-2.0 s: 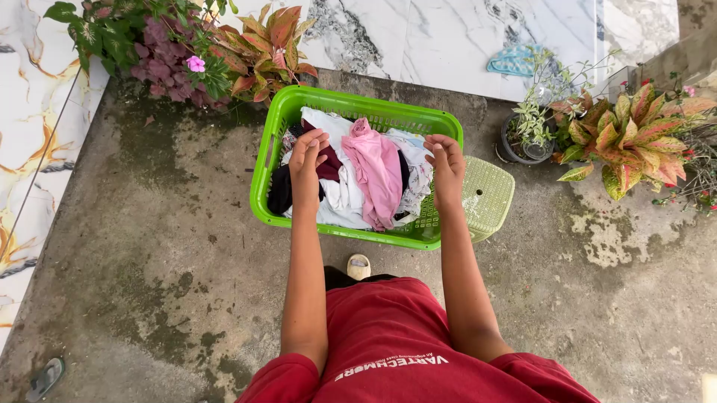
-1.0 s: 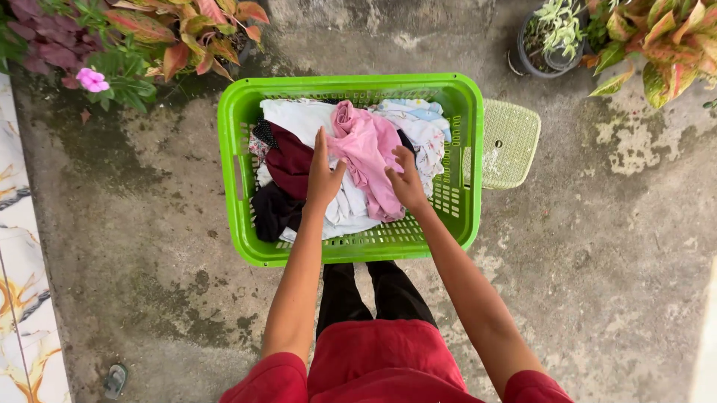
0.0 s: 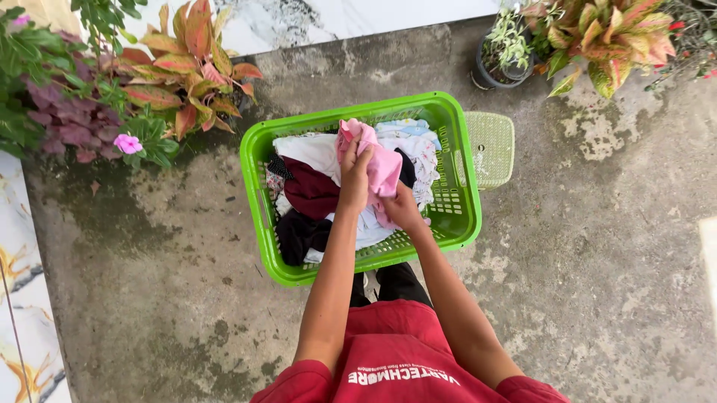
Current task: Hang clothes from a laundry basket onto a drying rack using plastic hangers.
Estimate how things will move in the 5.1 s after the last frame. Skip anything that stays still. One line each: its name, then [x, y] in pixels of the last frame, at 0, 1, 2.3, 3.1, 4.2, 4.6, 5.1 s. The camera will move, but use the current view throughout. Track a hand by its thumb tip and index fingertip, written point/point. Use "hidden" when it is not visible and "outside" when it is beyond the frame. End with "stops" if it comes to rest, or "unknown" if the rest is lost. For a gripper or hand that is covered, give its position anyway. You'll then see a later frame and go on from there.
pink long-sleeved shirt: [375, 163] [449, 157] [637, 274] [708, 367] outside outside outside
left hand: [371, 147]/[370, 129] [380, 131]/[388, 119] outside outside outside outside outside
right hand: [375, 196]/[376, 180] [531, 157]/[533, 146] outside outside outside outside outside

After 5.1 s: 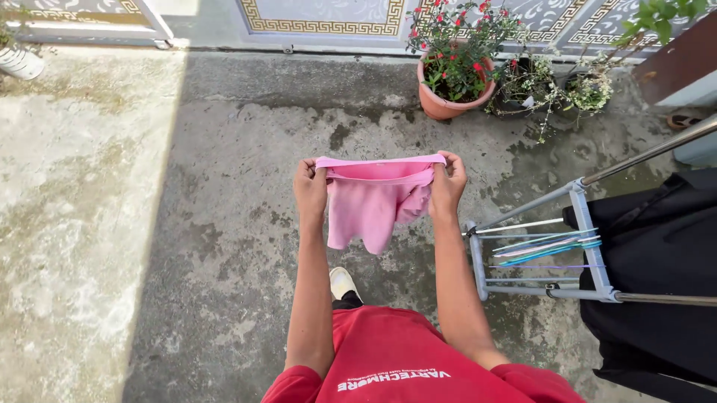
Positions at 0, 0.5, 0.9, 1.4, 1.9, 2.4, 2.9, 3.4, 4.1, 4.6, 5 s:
pink long-sleeved shirt: [375, 199] [384, 132] [398, 96] [462, 27] [514, 20] [558, 62] [542, 110] [532, 167] [499, 203] [485, 213] [495, 206]
left hand: [322, 162]/[323, 161] [338, 102]/[336, 102] [367, 53]/[362, 48] outside outside [567, 49]/[586, 51] [564, 110]/[572, 122] [558, 167]/[552, 175] [527, 211]/[527, 219] [511, 223]/[522, 230] [521, 213]/[532, 222]
right hand: [437, 159]/[439, 153] [449, 125]/[451, 121] [471, 77]/[473, 72] [524, 29]/[529, 23] [563, 36]/[569, 32] [569, 81]/[579, 76] [562, 124]/[573, 122] [549, 181]/[555, 180] [507, 226]/[515, 237] [493, 216]/[504, 222] [509, 208]/[519, 213]

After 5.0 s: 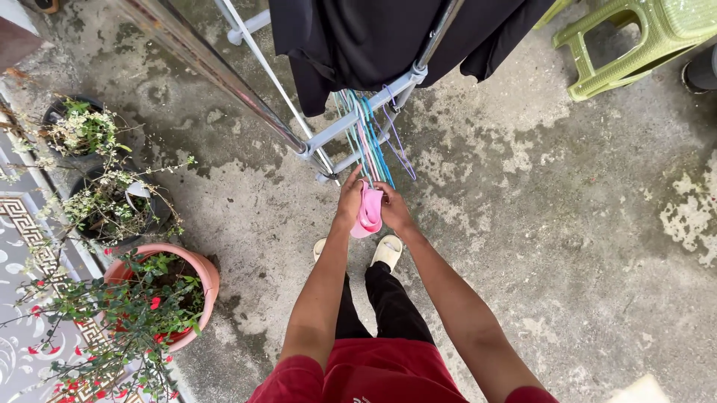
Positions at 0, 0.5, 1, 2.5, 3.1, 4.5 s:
pink long-sleeved shirt: [369, 210] [368, 212] [380, 223] [469, 331] [473, 354] [522, 395]
mint green plastic hanger: [356, 151] [356, 165] [375, 178] [526, 314] outside [560, 341]
left hand: [362, 180]/[363, 163] [364, 186]/[369, 173] [381, 191]/[390, 194] [493, 305]/[512, 294] [519, 322]/[517, 315] [548, 331]/[551, 337]
right hand: [371, 200]/[368, 185] [377, 200]/[367, 188] [396, 203]/[389, 201] [574, 333]/[543, 327] outside [604, 379]/[588, 371]

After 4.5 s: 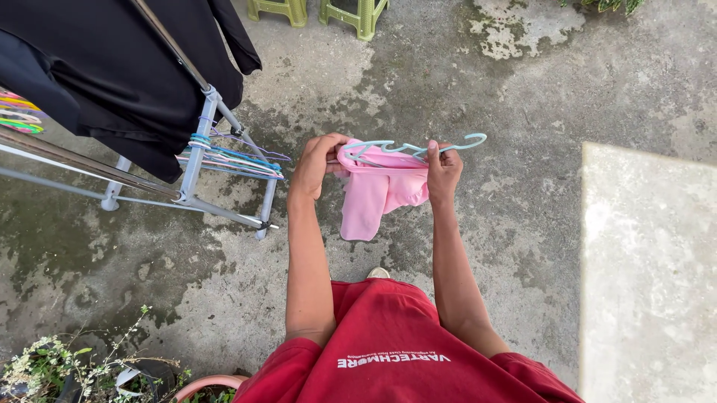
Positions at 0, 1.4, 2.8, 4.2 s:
pink long-sleeved shirt: [379, 188] [392, 183] [170, 260] outside
mint green plastic hanger: [403, 152] [414, 150] [136, 223] outside
left hand: [341, 139]/[354, 143] [356, 155]/[355, 146] [102, 277]/[92, 272] outside
right hand: [433, 144]/[429, 151] [408, 144]/[421, 146] [226, 178]/[220, 174] outside

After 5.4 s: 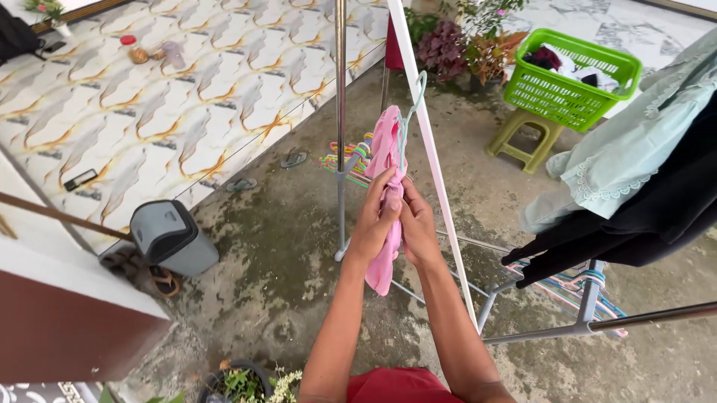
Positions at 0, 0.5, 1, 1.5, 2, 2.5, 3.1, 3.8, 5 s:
pink long-sleeved shirt: [384, 190] [385, 217] [441, 283] [549, 330] [616, 376] [648, 393] outside outside outside
mint green plastic hanger: [403, 129] [411, 146] [472, 202] [590, 257] [665, 304] [694, 330] outside outside outside
left hand: [396, 200]/[393, 168] [415, 240]/[399, 183] [486, 308]/[466, 242] [584, 362]/[579, 291] outside/[634, 341] outside/[668, 365] outside outside outside
right hand: [394, 197]/[392, 174] [400, 214]/[397, 188] [462, 270]/[458, 243] [566, 318]/[563, 290] [621, 371]/[625, 342] [656, 390]/[656, 360] outside outside outside

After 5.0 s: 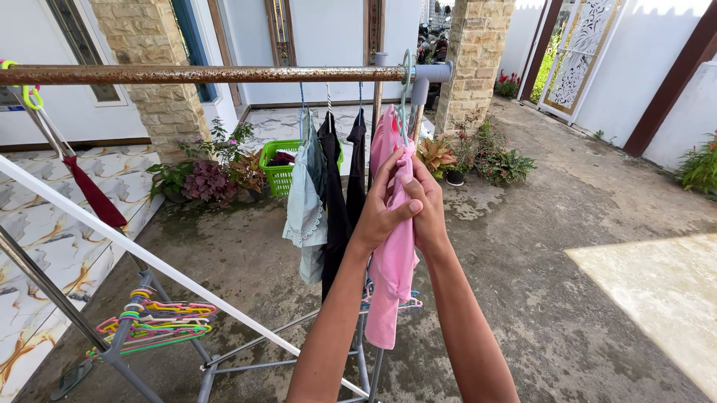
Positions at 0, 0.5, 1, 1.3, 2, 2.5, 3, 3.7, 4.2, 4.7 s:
pink long-sleeved shirt: [391, 224] [389, 219] [398, 242] [400, 264] [359, 269] stops
mint green plastic hanger: [403, 112] [404, 128] [416, 153] hidden hidden hidden hidden hidden hidden hidden
left hand: [418, 207]/[400, 149] [412, 228]/[398, 175] [353, 306]/[352, 280] [307, 331]/[310, 314] [293, 356]/[301, 345] [357, 358]/[364, 347] [444, 337]/[445, 324] [495, 312]/[493, 303] [542, 254]/[538, 248] [550, 265]/[541, 259]
right hand: [406, 177]/[400, 151] [413, 201]/[403, 176] [411, 307]/[404, 294] [405, 335]/[398, 325] [393, 382]/[389, 379] [453, 391]/[448, 388] [542, 370]/[534, 367] [574, 350]/[569, 347] [612, 286]/[605, 284] [609, 272]/[603, 271]

